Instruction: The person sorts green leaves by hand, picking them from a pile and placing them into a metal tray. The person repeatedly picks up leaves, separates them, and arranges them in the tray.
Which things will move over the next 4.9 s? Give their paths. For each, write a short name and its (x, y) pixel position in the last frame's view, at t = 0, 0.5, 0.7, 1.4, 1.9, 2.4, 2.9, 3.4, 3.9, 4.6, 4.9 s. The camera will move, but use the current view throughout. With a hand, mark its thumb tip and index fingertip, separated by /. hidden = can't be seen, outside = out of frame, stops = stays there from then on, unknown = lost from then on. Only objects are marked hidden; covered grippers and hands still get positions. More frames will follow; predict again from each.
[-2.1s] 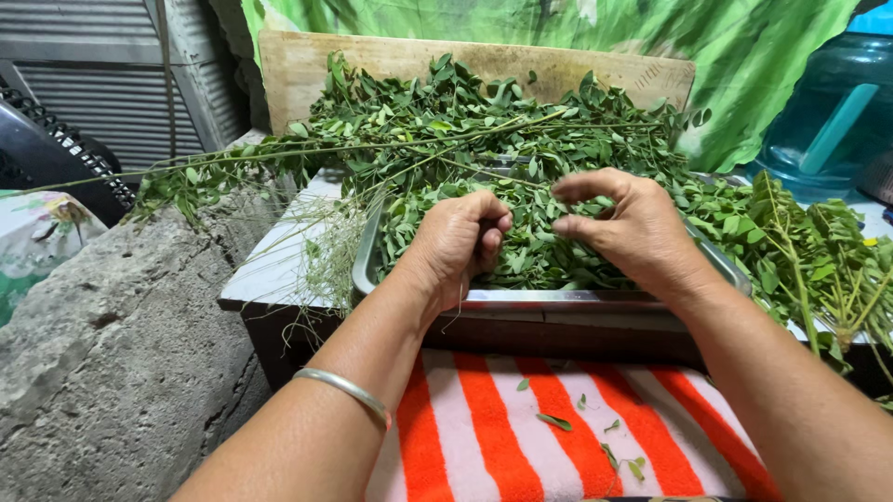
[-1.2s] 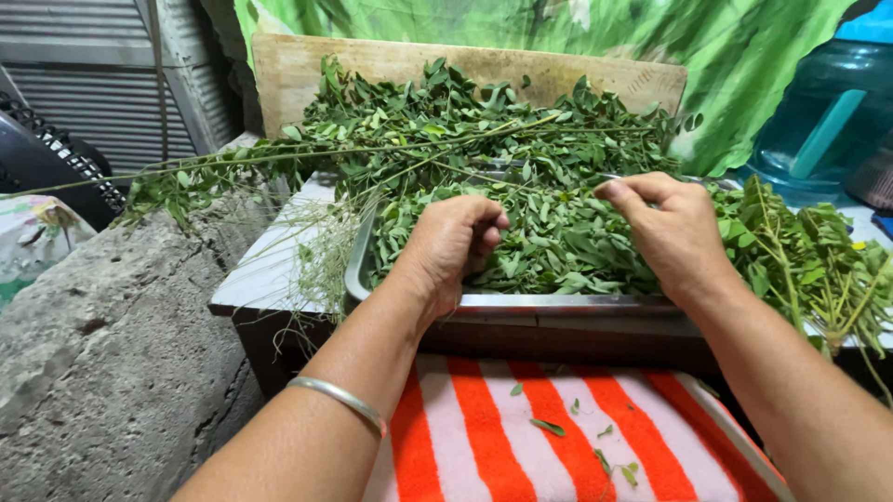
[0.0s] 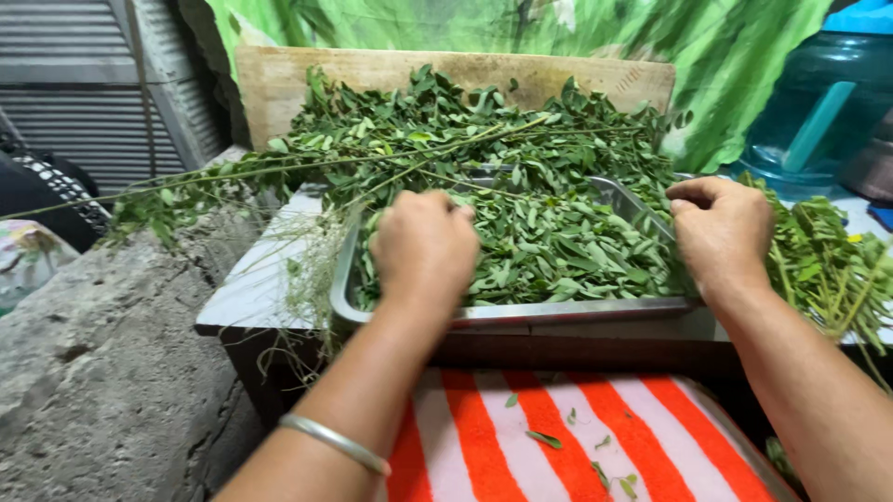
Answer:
small green leafy sprig: hidden (603, 194) (578, 148) (529, 214) (527, 213) (551, 202) (561, 207) (535, 213) (539, 211) (532, 217) (529, 210)
left hand: (465, 212)/(449, 218) (501, 225)/(486, 229) (498, 217)/(478, 179) (496, 214)/(491, 202) (492, 219)/(482, 230) (496, 221)/(476, 182) (476, 217)/(476, 228) (527, 225)/(506, 212) (514, 223)/(482, 169) (509, 234)/(501, 236) (520, 231)/(492, 185)
right hand: (675, 199)/(671, 188) (619, 200)/(626, 191) (604, 188)/(594, 177) (562, 219)/(562, 201) (580, 212)/(566, 199) (600, 198)/(588, 190) (612, 195)/(595, 186) (577, 211)/(565, 198) (581, 205)/(568, 196) (575, 208)/(562, 197) (567, 213)/(554, 200)

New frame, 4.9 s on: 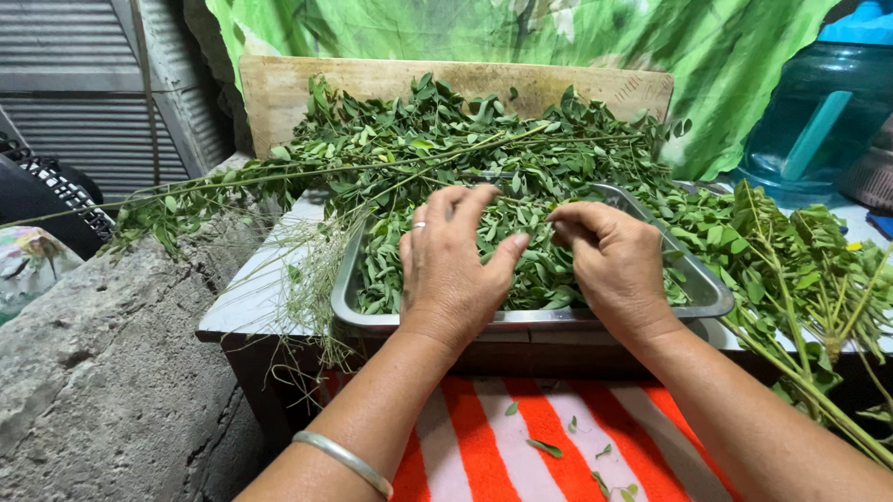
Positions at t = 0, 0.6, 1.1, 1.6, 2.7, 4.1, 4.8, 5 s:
small green leafy sprig: (527, 220) (520, 227) (522, 224) (528, 229) (502, 236) hidden hidden hidden
left hand: (518, 241)/(490, 196) (521, 249)/(502, 217) (509, 241)/(494, 202) (495, 240)/(491, 246) (478, 237)/(474, 236) (428, 241)/(420, 206) (467, 237)/(461, 212) (463, 237)/(459, 215)
right hand: (564, 224)/(551, 211) (550, 235)/(539, 222) (548, 232)/(540, 220) (567, 219)/(565, 212) (579, 186)/(577, 188) (618, 257)/(632, 242) (666, 178)/(666, 171) (657, 175)/(659, 169)

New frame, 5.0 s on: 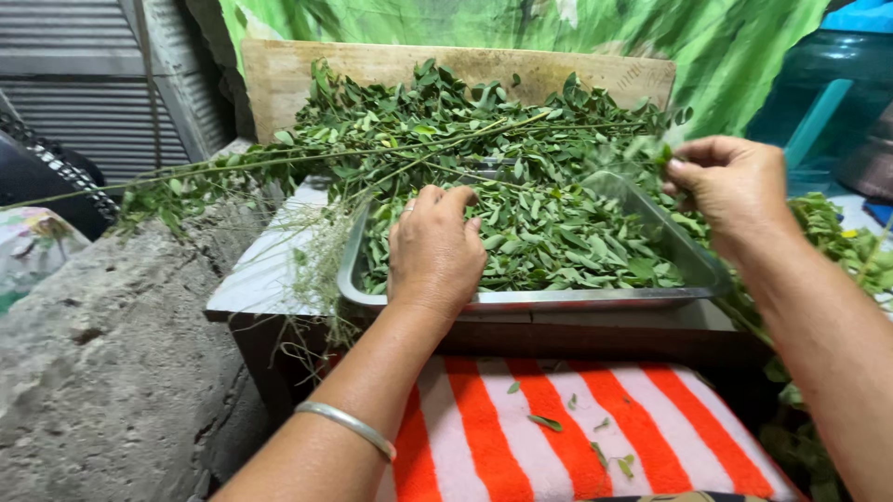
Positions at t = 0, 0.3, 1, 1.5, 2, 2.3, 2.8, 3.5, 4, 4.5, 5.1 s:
green sprig with oval leaflets: (635, 159) (559, 203) (530, 217) (520, 225) (517, 227) (512, 237) (511, 238) (520, 240) (515, 243) (514, 237) (509, 233)
left hand: (472, 222)/(468, 200) (481, 200)/(467, 182) (496, 221)/(495, 232) (489, 220)/(484, 233) (486, 224)/(482, 231) (495, 227)/(489, 234) (493, 223)/(493, 233) (506, 235)/(501, 234) (502, 233)/(496, 232) (494, 225)/(489, 230) (493, 219)/(492, 233)
right hand: (669, 163)/(671, 156) (610, 197)/(604, 184) (592, 183)/(583, 189) (581, 196)/(579, 195) (580, 189)/(581, 186) (538, 210)/(536, 204) (529, 224)/(531, 219) (576, 180)/(575, 182) (554, 212)/(554, 165) (546, 211)/(564, 153) (556, 216)/(563, 170)

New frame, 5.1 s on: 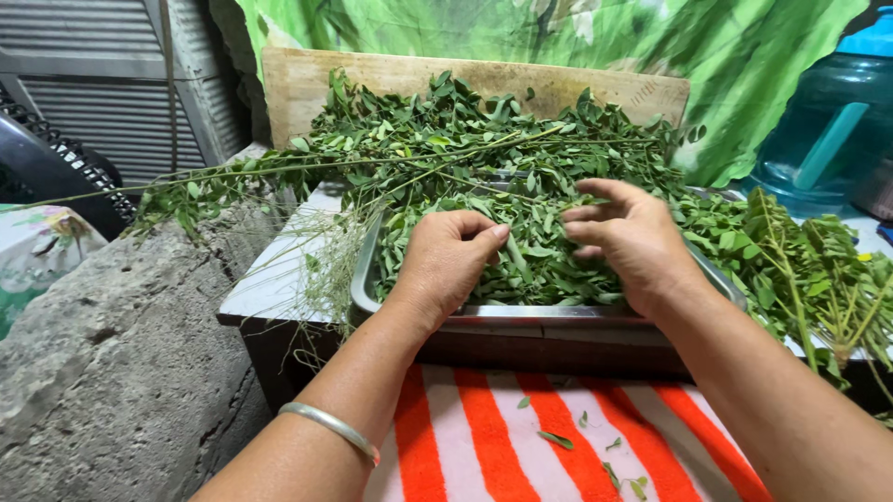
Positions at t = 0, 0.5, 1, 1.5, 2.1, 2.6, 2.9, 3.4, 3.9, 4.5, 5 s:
green sprig with oval leaflets: (522, 244) (528, 249) (530, 247) (520, 240) (523, 244) (523, 253) (529, 253) (528, 248) (540, 237) (597, 214) (525, 229)
left hand: (507, 230)/(505, 243) (510, 239)/(507, 244) (514, 240)/(511, 248) (506, 216)/(510, 219) (519, 246)/(515, 244) (514, 246)/(507, 247) (515, 248)/(509, 248) (516, 245)/(512, 246) (523, 238)/(508, 216) (512, 235)/(494, 216) (504, 230)/(495, 233)
right hand: (569, 228)/(577, 183) (563, 232)/(561, 217) (556, 218)/(554, 225) (545, 241)/(538, 233) (537, 235)/(533, 230) (565, 225)/(565, 194) (546, 256)/(544, 242) (541, 250)/(537, 238) (554, 230)/(553, 221) (607, 204)/(608, 194) (591, 219)/(589, 207)

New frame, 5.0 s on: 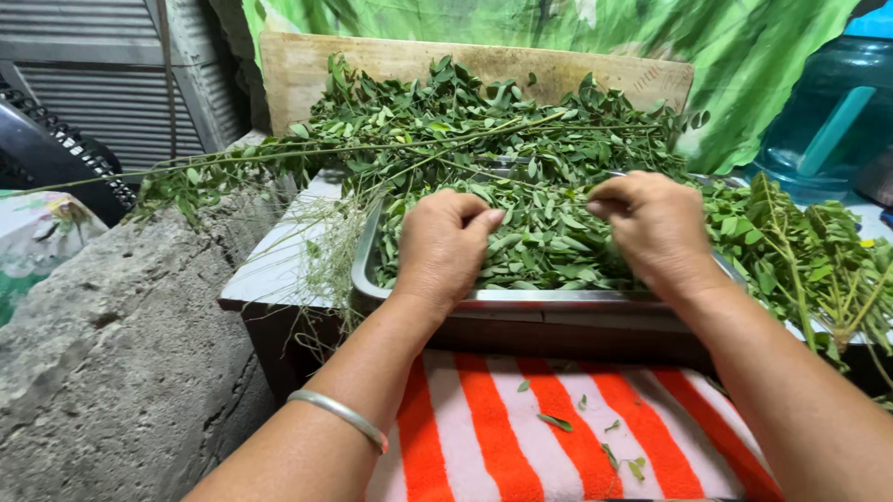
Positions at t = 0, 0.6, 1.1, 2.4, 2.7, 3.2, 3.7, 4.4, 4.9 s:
green leafy twig: hidden hidden (625, 167) (545, 226) (539, 235) (537, 236) (542, 238) (538, 238) (535, 236)
left hand: (503, 215)/(493, 219) (336, 208)/(335, 210) (453, 200)/(442, 173) (515, 220)/(511, 223) (518, 226)/(514, 226) (518, 231)/(512, 228) (518, 232)/(512, 231) (522, 232)/(516, 231) (524, 229)/(520, 229)
right hand: (590, 205)/(588, 192) (627, 224)/(656, 241) (642, 202)/(644, 191) (569, 211)/(568, 207) (591, 222)/(588, 179) (587, 214)/(582, 194) (588, 224)/(596, 213) (555, 243)/(557, 215) (543, 253)/(543, 227)

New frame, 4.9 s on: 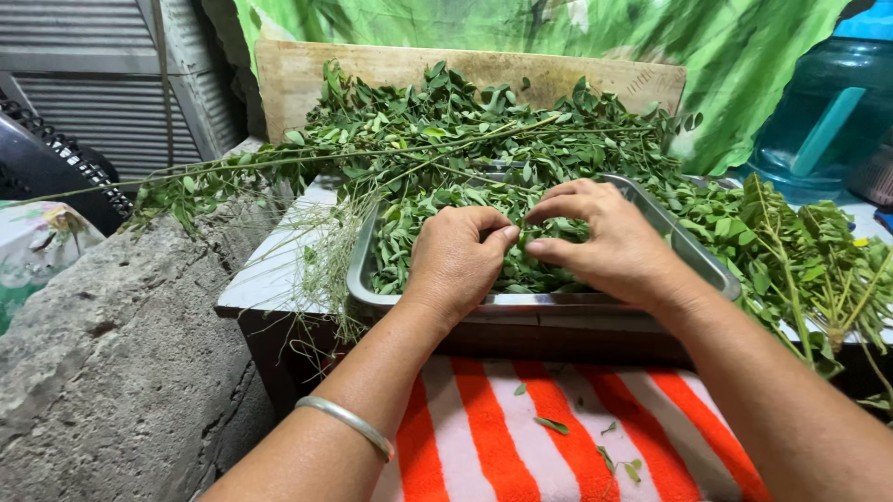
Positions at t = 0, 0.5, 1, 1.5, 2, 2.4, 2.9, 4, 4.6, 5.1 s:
green leafy twig: (525, 237) (525, 242) (525, 237) (532, 231) (526, 233) (514, 241) (521, 241) (556, 222) (551, 223) (530, 237)
left hand: (514, 230)/(510, 230) (508, 230)/(505, 228) (506, 228)/(502, 225) (487, 212)/(484, 199) (506, 223)/(498, 221) (511, 227)/(507, 226) (511, 228)/(508, 226) (493, 226)/(490, 223) (489, 225)/(487, 206) (493, 213)/(488, 219)
right hand: (533, 253)/(533, 228) (554, 240)/(550, 215) (549, 244)/(554, 207) (573, 228)/(576, 219) (544, 232)/(548, 217) (521, 241)/(526, 230) (537, 247)/(536, 232) (595, 209)/(596, 198) (586, 213)/(587, 202) (566, 229)/(564, 217)

